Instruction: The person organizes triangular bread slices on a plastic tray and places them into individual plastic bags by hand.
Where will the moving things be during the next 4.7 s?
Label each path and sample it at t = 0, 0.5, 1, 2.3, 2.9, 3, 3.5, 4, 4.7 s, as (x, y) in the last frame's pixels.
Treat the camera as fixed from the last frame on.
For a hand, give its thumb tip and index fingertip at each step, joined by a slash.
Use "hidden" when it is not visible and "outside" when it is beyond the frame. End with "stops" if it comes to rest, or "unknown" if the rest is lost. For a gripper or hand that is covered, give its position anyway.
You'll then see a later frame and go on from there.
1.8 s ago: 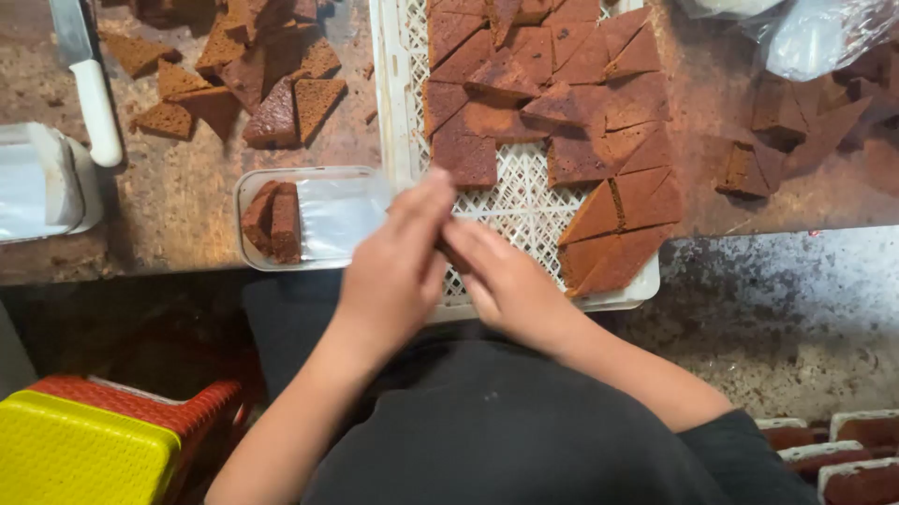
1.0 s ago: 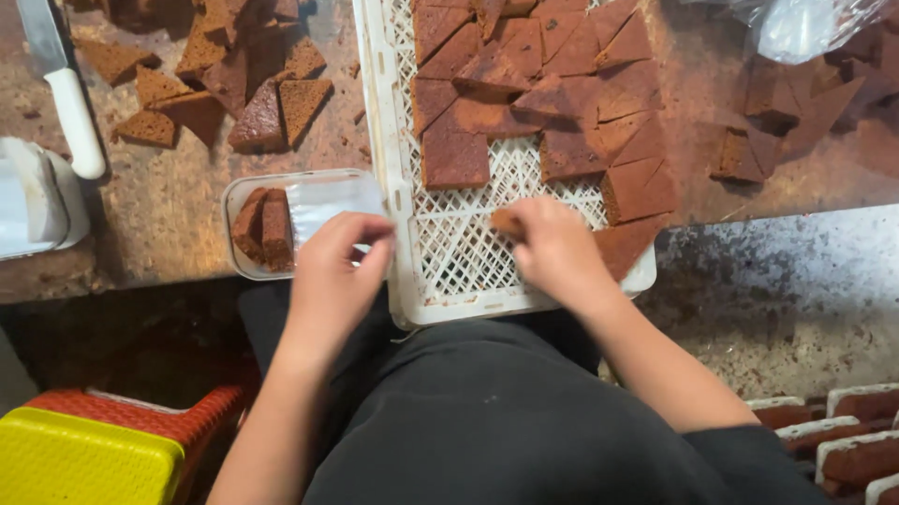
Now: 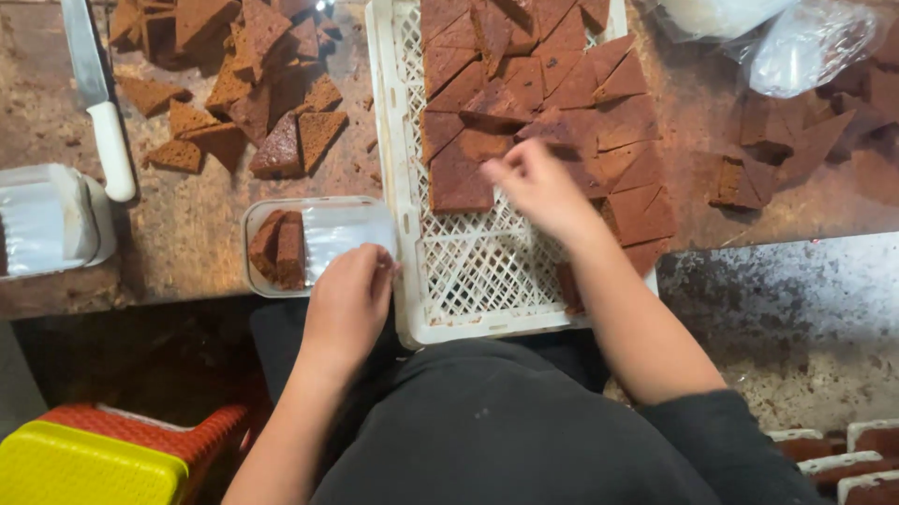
triangular brown bread slice: (468, 191) (489, 183) (438, 210) hidden hidden hidden hidden hidden hidden
triangular brown bread slice: (586, 270) (586, 270) (586, 270) hidden (560, 207) (522, 223) (486, 238) (445, 256) (461, 145)
triangular brown bread slice: (606, 284) (606, 284) (606, 284) hidden (560, 237) (522, 255) (535, 261) stops
small clear plastic bag: (365, 238) (391, 227) (443, 206) hidden hidden hidden hidden hidden hidden
small clear plastic bag: hidden hidden hidden hidden (355, 245) (356, 245) (393, 240) (291, 220) (471, 149)
left hand: (395, 268)/(385, 269) (396, 268)/(408, 215) (470, 297)/(502, 268) (402, 263)/(424, 240) (365, 264)/(373, 253) (368, 263)/(368, 254) (447, 271)/(470, 217) (354, 264)/(350, 202) (387, 240)/(384, 219)
right hand: (483, 169)/(501, 167) (480, 207)/(516, 155) (477, 243)/(483, 209) (539, 226)/(517, 170) (572, 245)/(577, 187) (544, 243)/(550, 217) (465, 281)/(460, 268) (427, 273)/(441, 244) (492, 178)/(458, 164)

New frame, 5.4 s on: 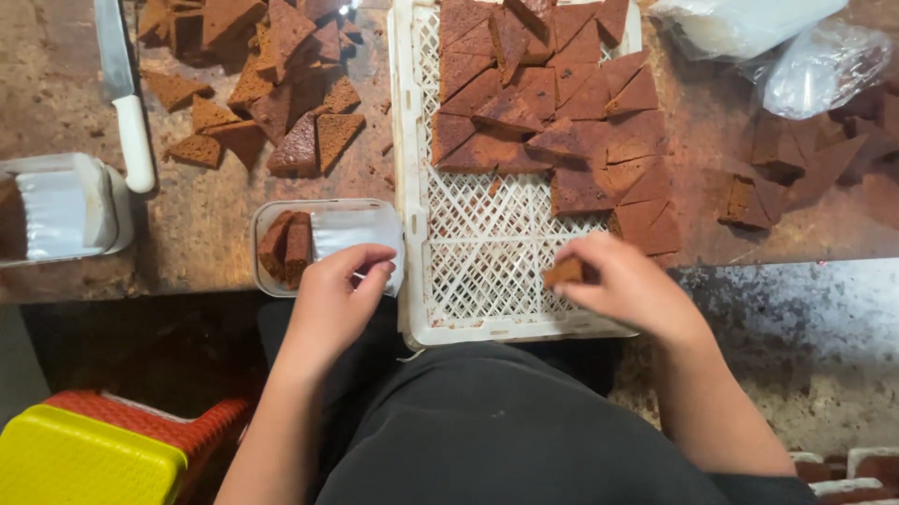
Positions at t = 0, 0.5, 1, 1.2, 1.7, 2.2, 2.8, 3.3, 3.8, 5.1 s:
triangular brown bread slice: (565, 272) (470, 223) hidden hidden hidden hidden hidden hidden hidden hidden
triangular brown bread slice: (639, 220) (639, 220) (639, 220) (580, 237) (470, 265) (517, 159) hidden hidden hidden hidden
triangular brown bread slice: (662, 237) (662, 237) (658, 239) (630, 253) (517, 313) (519, 312) (491, 248) (555, 124) hidden hidden
triangular brown bread slice: (650, 185) (650, 185) (650, 185) (650, 185) (650, 185) (650, 185) (650, 185) (660, 186) (669, 187) hidden
small clear plastic bag: (368, 245) (480, 231) hidden hidden hidden hidden hidden hidden hidden hidden
small clear plastic bag: hidden hidden (365, 241) (363, 251) (401, 257) (520, 186) hidden hidden hidden hidden
small clear plastic bag: hidden hidden hidden hidden hidden hidden (405, 243) (564, 123) hidden hidden
left hand: (387, 266)/(394, 254) (472, 318)/(521, 296) (381, 256)/(384, 253) (357, 242)/(344, 252) (385, 282)/(422, 249) (411, 256)/(401, 239) (406, 263)/(427, 225) (403, 267)/(391, 237) (408, 272)/(411, 261) (389, 271)/(399, 264)
right hand: (560, 298)/(554, 265) (502, 253)/(493, 210) (633, 242)/(677, 238) (572, 260)/(596, 232) (496, 296)/(495, 271) (590, 274)/(553, 203) (521, 267)/(512, 237) (616, 209)/(588, 172) (646, 188)/(683, 177) (664, 107)/(680, 76)

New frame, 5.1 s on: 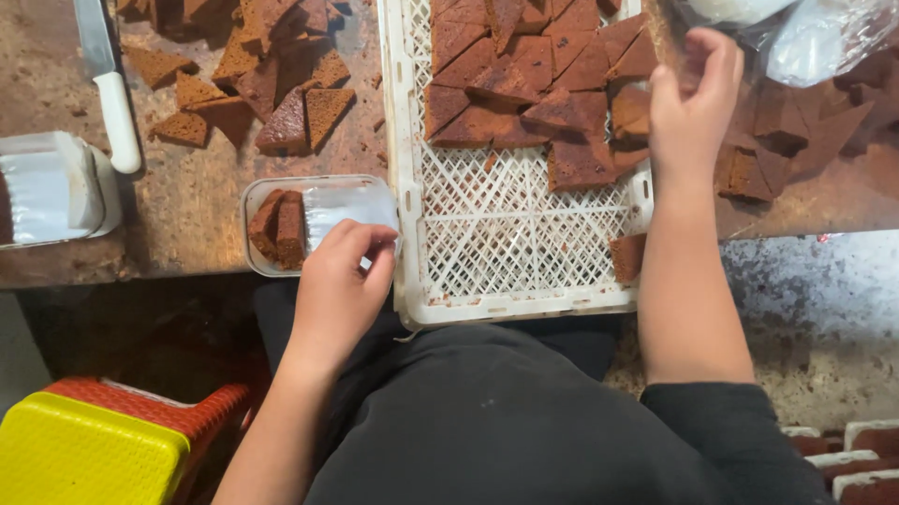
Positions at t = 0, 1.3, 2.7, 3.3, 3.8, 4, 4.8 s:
triangular brown bread slice: hidden (622, 159) (622, 159) (552, 241) (456, 207) (525, 141) hidden
triangular brown bread slice: (671, 56) (450, 245) hidden hidden hidden hidden hidden
triangular brown bread slice: hidden (520, 245) (537, 137) hidden hidden hidden hidden
triangular brown bread slice: (590, 157) (590, 157) (590, 157) (590, 157) (590, 157) (576, 162) (516, 182)
small clear plastic bag: (365, 224) (382, 209) hidden hidden hidden hidden hidden
small clear plastic bag: hidden hidden hidden (367, 215) (474, 217) (534, 188) hidden
left hand: (385, 248)/(395, 241) (432, 249)/(443, 199) (413, 236)/(403, 219) (393, 243)/(387, 242) (473, 309)/(517, 281) (406, 243)/(415, 223) (381, 248)/(376, 242)
right hand: (666, 74)/(682, 40) (476, 282)/(445, 247) (575, 205)/(542, 158) (556, 254)/(545, 212) (487, 236)/(488, 195) (571, 188)/(548, 162) (531, 209)/(537, 170)

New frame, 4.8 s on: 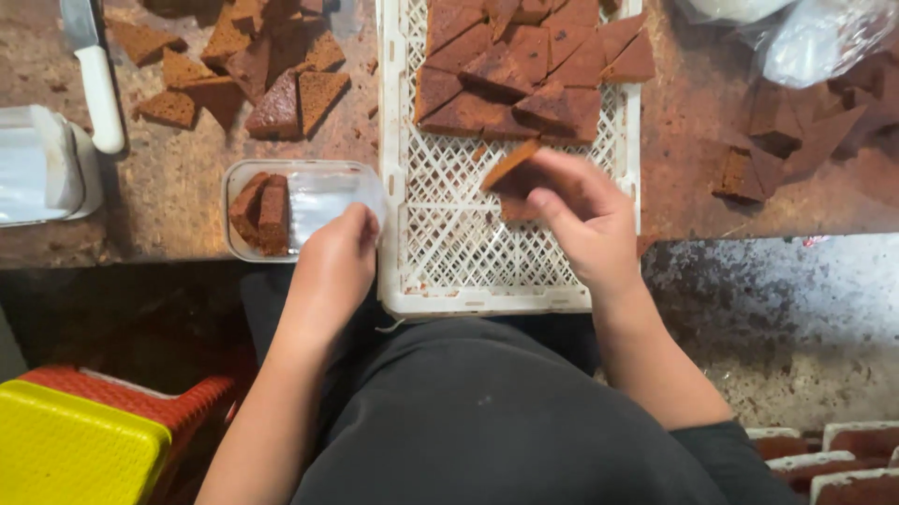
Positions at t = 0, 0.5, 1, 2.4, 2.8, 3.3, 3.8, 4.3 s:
triangular brown bread slice: (615, 250) (615, 250) (615, 250) (498, 237) (497, 240) hidden hidden hidden
triangular brown bread slice: (513, 170) (417, 212) hidden hidden hidden hidden hidden hidden
triangular brown bread slice: (546, 107) (546, 107) (546, 107) (546, 107) (546, 107) (520, 123) (461, 276) (458, 237)
small clear plastic bag: (360, 201) (438, 215) hidden hidden hidden hidden hidden hidden
small clear plastic bag: hidden hidden hidden (367, 217) (495, 245) hidden hidden hidden
small clear plastic bag: hidden hidden hidden hidden hidden (354, 218) (378, 205) (410, 223)
left hand: (374, 236)/(368, 229) (463, 289)/(503, 251) (371, 229)/(374, 228) (409, 249)/(437, 200) (428, 266)/(461, 237) (359, 229)/(353, 226) (412, 244)/(440, 219) (429, 269)/(448, 203)
right hand: (527, 197)/(534, 158) (465, 248)/(433, 231) (505, 233)/(526, 152) (530, 263)/(518, 236) (529, 225)/(490, 196) (529, 147)/(560, 124) (477, 263)/(462, 250) (497, 262)/(474, 246)

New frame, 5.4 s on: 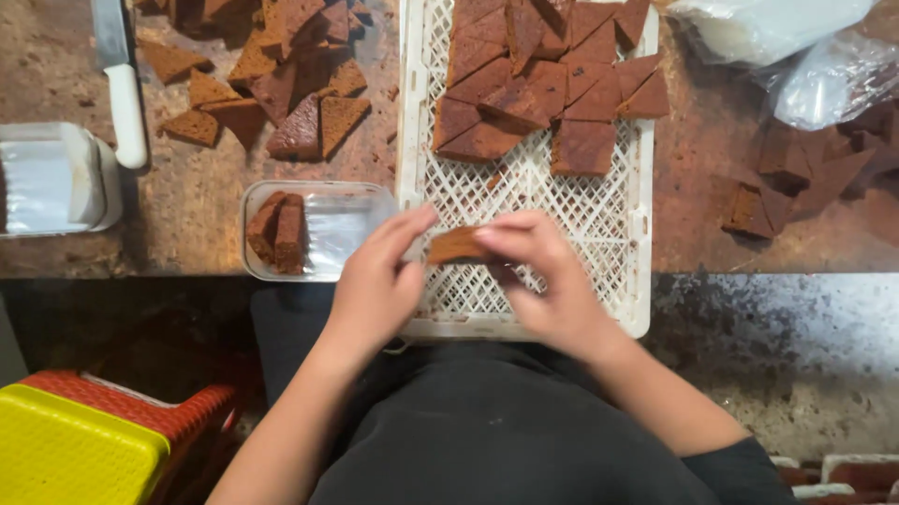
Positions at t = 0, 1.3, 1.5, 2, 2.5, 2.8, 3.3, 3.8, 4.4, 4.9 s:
triangular brown bread slice: (591, 140) (555, 171) (498, 220) (538, 239) hidden hidden hidden hidden hidden hidden
triangular brown bread slice: (572, 157) (572, 157) (572, 157) (572, 157) (465, 254) (459, 239) (469, 244) hidden hidden hidden
triangular brown bread slice: (478, 143) (478, 143) (478, 143) (478, 143) (478, 143) (478, 143) (478, 143) (478, 143) (430, 257) hidden
triangular brown bread slice: (513, 104) (513, 104) (513, 104) (513, 104) (513, 104) (513, 104) (513, 104) (496, 101) (500, 178) (477, 172)
small clear plastic bag: hidden (370, 224) (385, 225) (533, 249) hidden hidden hidden hidden hidden hidden
small clear plastic bag: hidden hidden hidden hidden (358, 238) (373, 229) (413, 232) hidden hidden hidden
left hand: (407, 263)/(436, 214) (391, 249)/(414, 226) (406, 269)/(426, 221) (416, 255)/(433, 234) (366, 247)/(360, 243) (379, 263)/(405, 231) (436, 281)/(484, 240) (399, 269)/(379, 255) (403, 260)/(427, 211) (381, 270)/(378, 270)
right hand: (494, 267)/(477, 233) (558, 198)/(571, 172) (514, 248)/(511, 224) (571, 249)/(520, 204) (472, 280)/(454, 242) (475, 254)/(458, 223) (466, 266)/(468, 242) (485, 129)/(497, 72) (443, 276)/(418, 252) (484, 174)/(485, 104)

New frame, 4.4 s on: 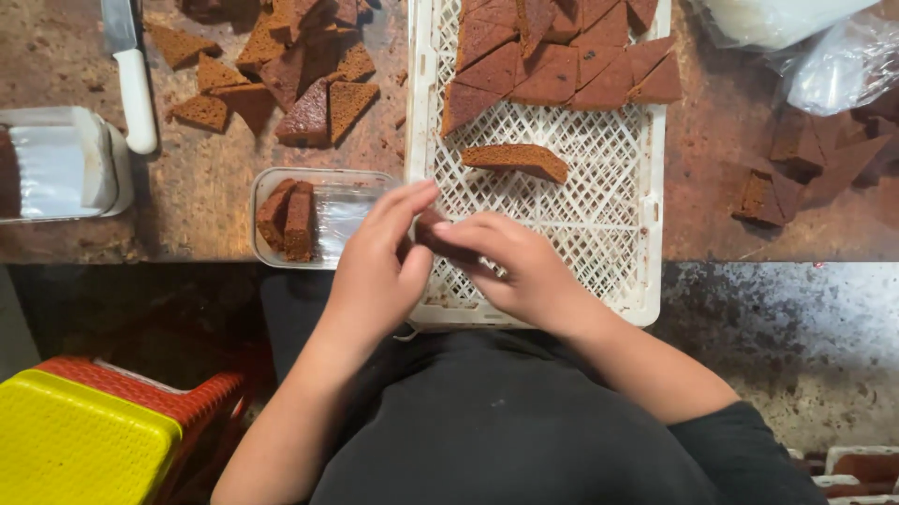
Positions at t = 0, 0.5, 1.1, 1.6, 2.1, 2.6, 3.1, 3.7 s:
triangular brown bread slice: (514, 160) (489, 155) (423, 217) hidden hidden hidden hidden hidden
small triangular brown bread piece: hidden hidden (535, 190) (535, 190) (480, 250) (472, 240) hidden hidden
triangular brown bread slice: (462, 105) (462, 105) (462, 105) (462, 105) (462, 105) (462, 105) (462, 105) (411, 209)
small clear plastic bag: hidden hidden hidden (380, 210) (390, 207) (401, 204) hidden hidden
small clear plastic bag: hidden hidden hidden hidden hidden hidden (367, 209) (381, 236)
left hand: (415, 242)/(440, 192) (391, 253)/(389, 253) (409, 231)/(424, 183) (397, 242)/(392, 240) (410, 249)/(426, 204) (423, 252)/(438, 197) (388, 240)/(388, 230) (377, 235)/(410, 202)
right hand: (455, 259)/(431, 234) (496, 158)/(498, 85) (470, 267)/(428, 222) (569, 179)/(566, 109) (481, 284)/(467, 200) (492, 262)/(481, 236) (555, 66)/outside (444, 224)/(420, 211)

